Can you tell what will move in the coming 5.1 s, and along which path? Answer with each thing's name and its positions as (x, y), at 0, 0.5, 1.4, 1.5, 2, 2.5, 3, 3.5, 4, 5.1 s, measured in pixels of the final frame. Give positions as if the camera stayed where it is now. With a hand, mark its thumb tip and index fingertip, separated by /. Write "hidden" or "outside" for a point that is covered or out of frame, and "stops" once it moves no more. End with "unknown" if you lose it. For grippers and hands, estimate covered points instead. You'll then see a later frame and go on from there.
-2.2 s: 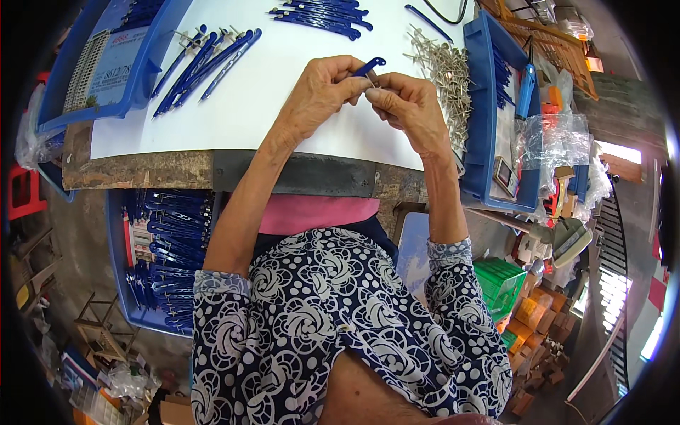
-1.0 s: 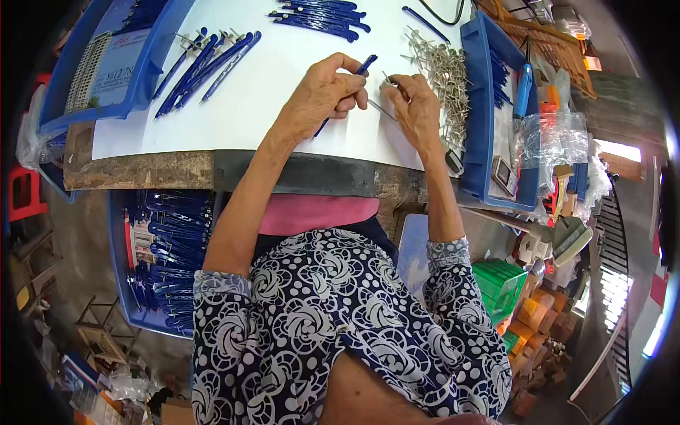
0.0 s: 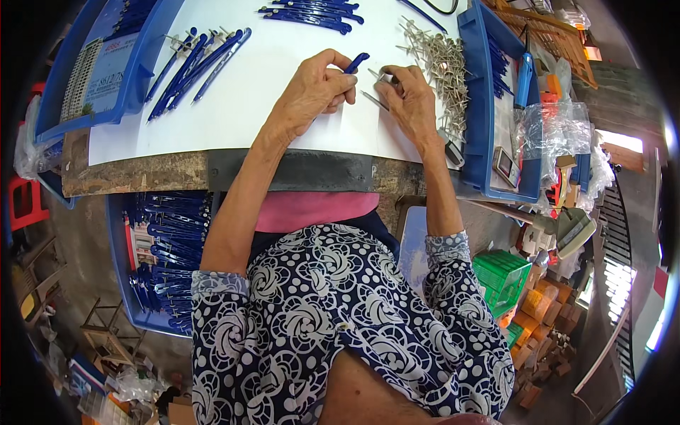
blue plastic arm with hooked end: (350, 69) (348, 71) (338, 87) (337, 87) (337, 89) (352, 72) (357, 71) (362, 79) (360, 76) (348, 59)
slim pointed metal file: (380, 104) (380, 104) (382, 116) (381, 117) (389, 104) (378, 97) (379, 93) (387, 91) (387, 89) (366, 82)
left hand: (356, 79)/(356, 74) (355, 77)/(356, 74) (354, 74)/(355, 72) (353, 75)/(353, 73) (354, 75)/(355, 74) (358, 78)/(357, 77) (363, 81)/(360, 77) (362, 90)/(363, 89) (362, 86)/(362, 85) (356, 70)/(353, 67)
right hand: (382, 86)/(387, 72) (402, 102)/(406, 91) (393, 129)/(395, 117) (393, 129)/(394, 117) (388, 109)/(393, 117) (379, 103)/(379, 110) (379, 101)/(378, 98) (397, 99)/(389, 99) (394, 99)/(389, 96) (369, 94)/(369, 92)

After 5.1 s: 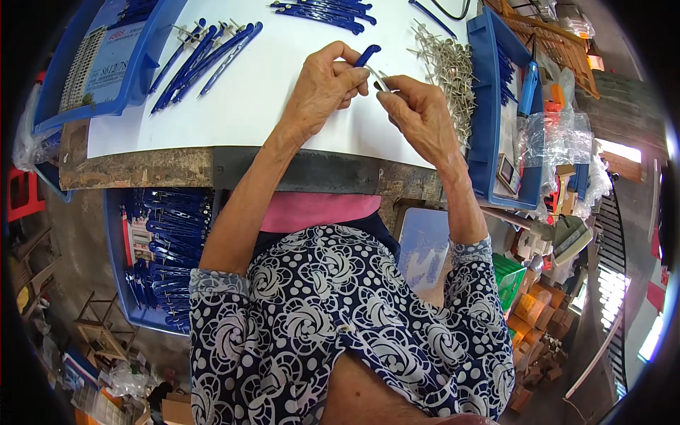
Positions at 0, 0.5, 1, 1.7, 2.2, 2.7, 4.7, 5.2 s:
blue plastic arm with hooked end: (361, 61) (363, 58) (345, 75) (348, 79) (364, 64) (373, 81) (381, 82) (363, 54)
slim pointed metal file: (384, 86) (381, 82) (368, 80) (386, 80) (388, 84) (402, 92) (406, 101) (378, 86)
left hand: (369, 72)/(365, 68) (367, 70)/(367, 65) (353, 58)/(358, 53) (356, 62)/(365, 60) (361, 69)/(369, 67) (366, 82)/(376, 85) (372, 89)/(380, 84) (366, 64)/(369, 60)
right hand: (381, 97)/(380, 94) (380, 92)/(377, 86) (366, 88)/(366, 69) (388, 89)/(383, 76) (388, 92)/(385, 78) (407, 99)/(395, 94) (405, 110)/(400, 112) (367, 94)/(364, 93)

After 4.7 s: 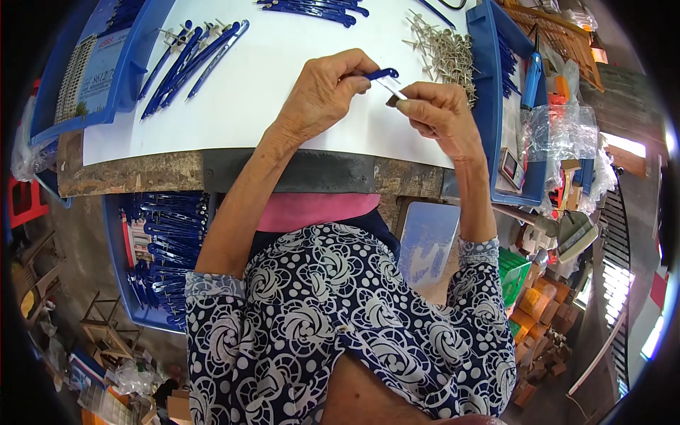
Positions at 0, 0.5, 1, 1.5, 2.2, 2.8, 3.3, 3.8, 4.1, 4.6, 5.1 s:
blue plastic arm with hooked end: (374, 75) (354, 47) (333, 61) (333, 71) (335, 72) (339, 74) (346, 73) (363, 60) (365, 59) (363, 60) (368, 65)
small cross-shaped metal pin: (393, 82) (393, 82) (393, 82) (393, 82) (385, 65) (364, 66) (364, 69) (365, 71) (369, 71) (372, 70) (378, 77)
slim pointed metal file: (398, 96) (367, 81) (369, 94) (379, 122) stops
left hand: (365, 83)/(373, 78) (357, 58)/(360, 54) (342, 52)/(346, 50) (341, 53)/(350, 53) (339, 52)/(351, 53) (344, 56)/(352, 56) (352, 62)/(358, 63) (363, 68)/(366, 64) (364, 70)/(367, 65) (370, 72)/(367, 64) (373, 77)/(373, 70)
right hand: (401, 104)/(395, 106) (360, 89)/(357, 88) (366, 100)/(363, 100) (389, 95)/(391, 82) (392, 71)/(392, 65) (369, 73)/(365, 75) (369, 74)/(367, 78) (370, 77)/(367, 82) (376, 72)/(370, 77) (374, 77)/(373, 77) (375, 87)/(381, 79)

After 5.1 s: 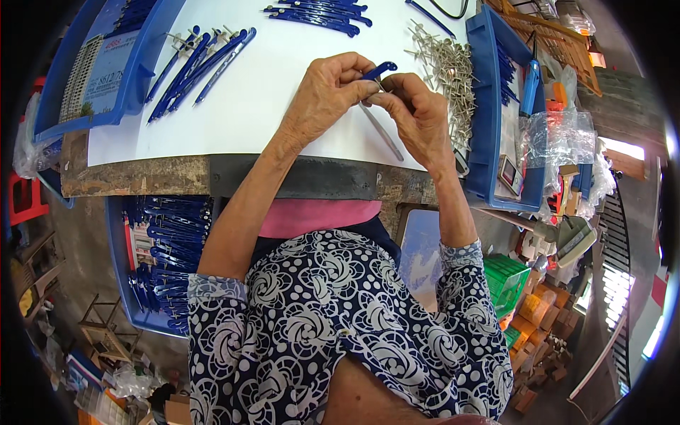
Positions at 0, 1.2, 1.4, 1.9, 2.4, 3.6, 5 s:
blue plastic arm with hooked end: (371, 74) (370, 79) (372, 82) (371, 82) (371, 80) (370, 86) (385, 103)
small cross-shaped metal pin: (380, 86) (383, 92) (383, 93) (383, 94) (381, 92) hidden (414, 89)
left hand: (376, 86)/(376, 80) (374, 88)/(377, 90) (375, 92)/(379, 93) (374, 90)/(378, 94) (376, 91)/(384, 77) (374, 92)/(375, 70) (383, 97)/(392, 74)
right hand: (378, 96)/(383, 88) (385, 94)/(380, 91) (391, 95)/(377, 100) (381, 100)/(380, 96) (382, 96)/(377, 94) (380, 101)/(375, 99) (418, 94)/(410, 97)

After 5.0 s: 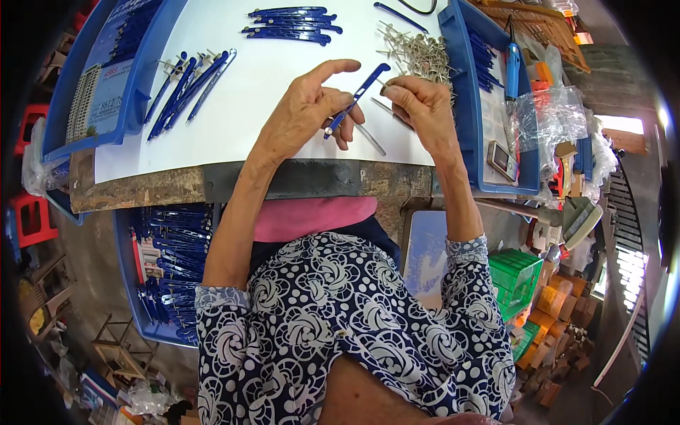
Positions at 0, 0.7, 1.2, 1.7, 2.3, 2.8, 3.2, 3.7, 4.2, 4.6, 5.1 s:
blue plastic arm with hooked end: (354, 100) (350, 116) (364, 81) (365, 82) (354, 79) (355, 81) (358, 82) (353, 85) (349, 104) (346, 95) (356, 102)
small cross-shaped metal pin: (382, 84) (377, 100) (374, 92) (369, 97) (361, 93) (365, 91) (366, 91) (362, 93) (375, 87) (346, 127) (375, 89)
left hand: (349, 94)/(358, 73) (363, 98)/(365, 92) (360, 83)/(367, 85) (360, 82)/(360, 93) (352, 82)/(352, 92) (348, 86)/(358, 86) (353, 87)/(360, 85) (350, 89)/(357, 86) (346, 92)/(355, 87) (358, 46)/(368, 33) (357, 72)/(367, 53)
right hand: (387, 88)/(381, 93) (381, 109)/(385, 103) (376, 103)/(381, 96) (373, 106)/(372, 103) (365, 103)/(365, 97) (376, 90)/(362, 100) (373, 95)/(365, 99) (371, 97)/(365, 98) (381, 96)/(378, 92) (355, 131)/(354, 123) (380, 97)/(379, 91)

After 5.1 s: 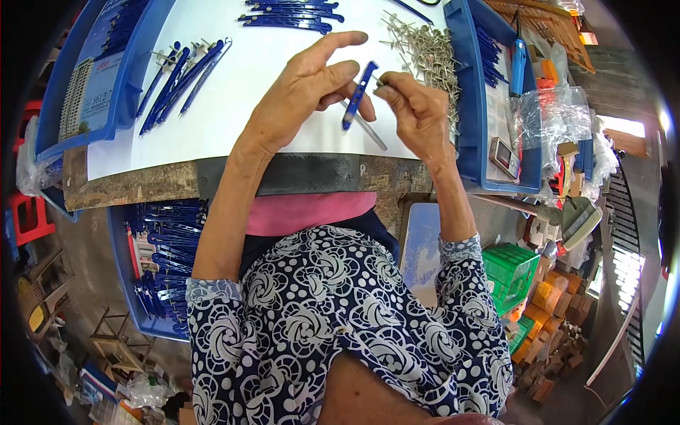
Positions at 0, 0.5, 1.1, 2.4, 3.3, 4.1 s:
blue plastic arm with hooked end: (358, 95) (344, 87) (359, 65) (348, 56) (348, 59) (355, 68)
small cross-shaped metal pin: (378, 81) (373, 80) (367, 72) (356, 65) (351, 68) (359, 80)
left hand: (361, 64)/(372, 43) (364, 80)/(366, 76) (358, 74)/(362, 68) (346, 62)/(349, 62) (344, 65)/(347, 68) (347, 70)/(349, 75)
right hand: (384, 90)/(383, 83) (377, 89)/(379, 79) (373, 78)/(371, 79) (368, 58)/(358, 80) (357, 68)/(359, 78) (369, 78)/(359, 95)

